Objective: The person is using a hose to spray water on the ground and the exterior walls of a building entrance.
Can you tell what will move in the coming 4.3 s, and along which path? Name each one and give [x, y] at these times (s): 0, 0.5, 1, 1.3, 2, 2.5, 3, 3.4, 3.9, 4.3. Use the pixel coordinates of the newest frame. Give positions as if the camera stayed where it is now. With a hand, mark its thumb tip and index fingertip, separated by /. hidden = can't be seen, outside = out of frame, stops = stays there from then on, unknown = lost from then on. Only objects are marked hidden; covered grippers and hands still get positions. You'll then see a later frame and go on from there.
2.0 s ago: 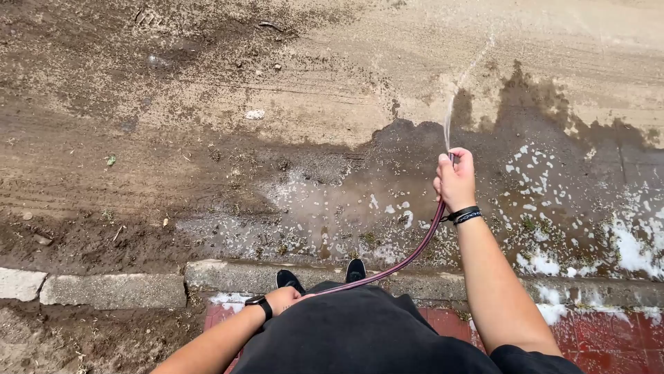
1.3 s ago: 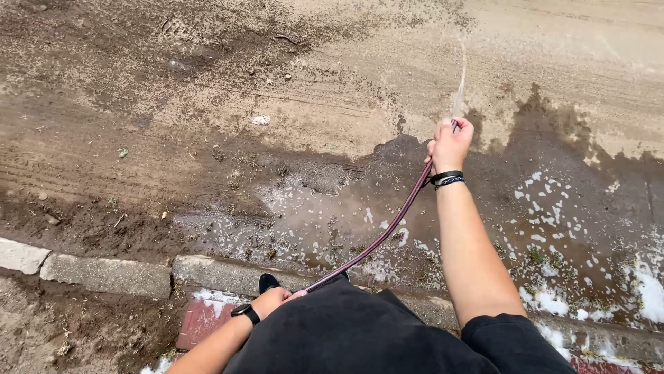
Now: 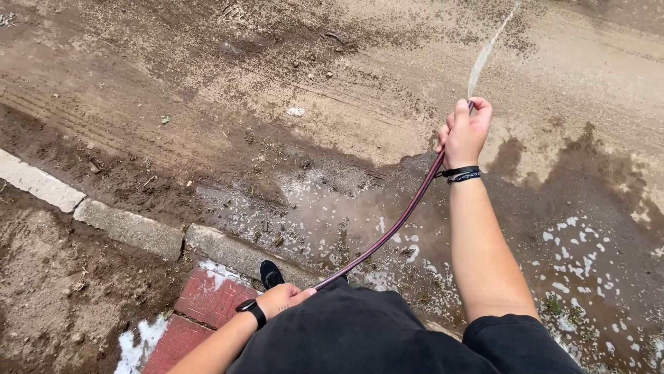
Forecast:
maroon garden hose: [398, 225] [398, 226] [411, 226] [423, 224] [434, 224] [436, 232] [443, 243] [440, 271] [429, 284] [395, 292]
left hand: [316, 288]/[288, 300] [315, 289]/[288, 300] [319, 289]/[291, 303] [323, 287]/[293, 297] [325, 287]/[296, 296] [325, 292]/[299, 304] [325, 295]/[300, 306] [314, 315]/[301, 319] [297, 310]/[288, 318] [275, 327]/[262, 329]
right hand: [463, 103]/[466, 105] [443, 100]/[448, 99] [440, 110]/[447, 109] [481, 109]/[486, 111] [511, 120]/[514, 125] [509, 133]/[514, 138] [520, 147]/[523, 152] [466, 168]/[472, 167] [468, 184]/[474, 185] [466, 203]/[471, 206]

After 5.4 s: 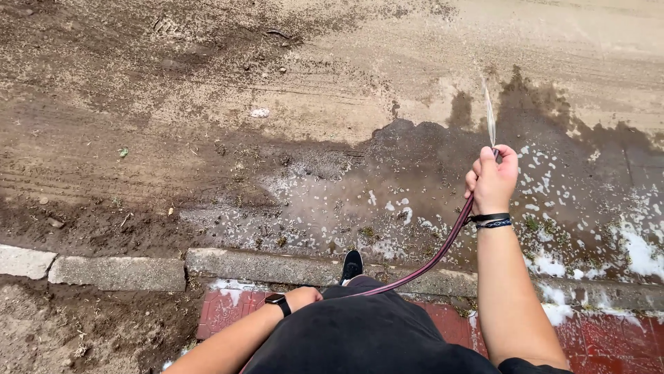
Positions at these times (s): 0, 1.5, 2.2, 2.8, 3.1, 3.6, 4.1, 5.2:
maroon garden hose: [437, 259] [425, 262] [436, 267] [456, 275] [477, 278] [504, 287] [504, 282] [505, 276]
left hand: [329, 312]/[317, 315] [328, 312]/[316, 318] [334, 319]/[324, 323] [344, 322]/[331, 329] [358, 326]/[346, 330] [384, 351]/[378, 351] [409, 339]/[385, 353] [407, 345]/[388, 354]
right hand: [487, 150]/[493, 152] [424, 157]/[432, 154] [454, 155]/[459, 156] [453, 175]/[461, 174] [477, 181]/[484, 179] [515, 188]/[520, 188] [534, 171]/[537, 172] [507, 170]/[515, 169]

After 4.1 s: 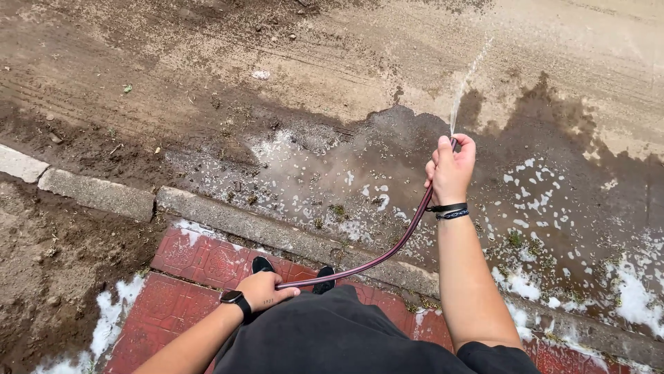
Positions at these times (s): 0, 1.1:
right hand: [445, 138]/[450, 141] [414, 131]/[423, 131]

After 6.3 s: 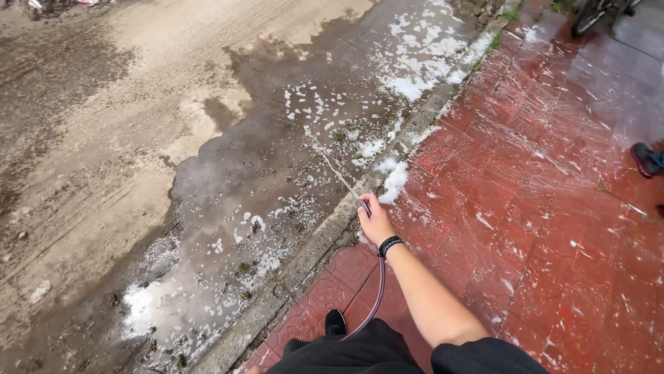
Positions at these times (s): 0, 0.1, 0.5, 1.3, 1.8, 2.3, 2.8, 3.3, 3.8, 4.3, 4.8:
maroon garden hose: [379, 299] [367, 293] [299, 304] [247, 273] [253, 261] [248, 280] [277, 309] [317, 298] [335, 269] [345, 219] [361, 215]
right hand: [361, 211]/[360, 201] [335, 210]/[332, 203] [222, 243]/[214, 237] [157, 248]/[151, 245] [161, 250]/[152, 249] [151, 256]/[143, 254] [176, 286]/[169, 283] [218, 292]/[211, 292] [251, 259]/[244, 258] [276, 169]/[272, 165] [296, 161]/[292, 156]

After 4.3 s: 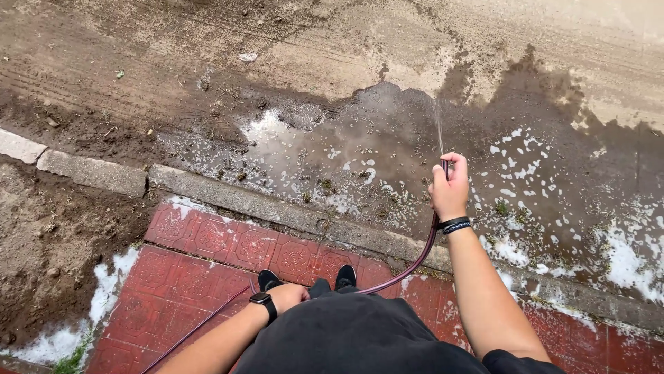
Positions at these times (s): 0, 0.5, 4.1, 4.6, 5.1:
maroon garden hose: [419, 261] [432, 276] outside outside outside
right hand: [433, 169]/[436, 162] [453, 182]/[455, 175] outside outside outside

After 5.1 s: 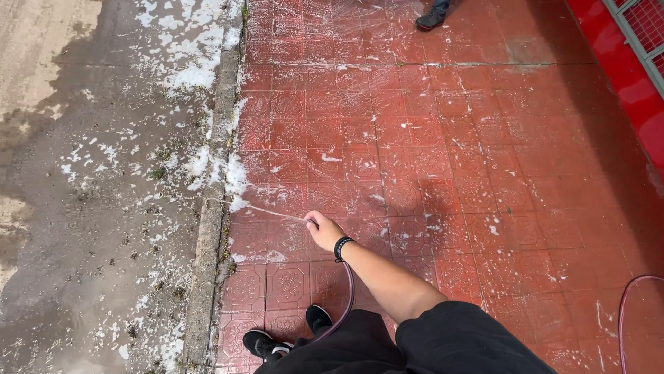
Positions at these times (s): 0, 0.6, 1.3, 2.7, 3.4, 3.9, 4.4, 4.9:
maroon garden hose: [351, 300] [327, 328] [306, 310] [340, 225] [339, 241] [290, 318] outside [309, 330]
left hand: [278, 373]/outside outside outside [295, 325]/[295, 336] [319, 369]/outside outside outside outside
right hand: [309, 227]/[306, 221] [319, 241]/[316, 235] [295, 232]/[297, 227] [330, 134]/[330, 130] [299, 210]/[300, 207] [218, 347]/[216, 347] outside [227, 340]/[216, 336]

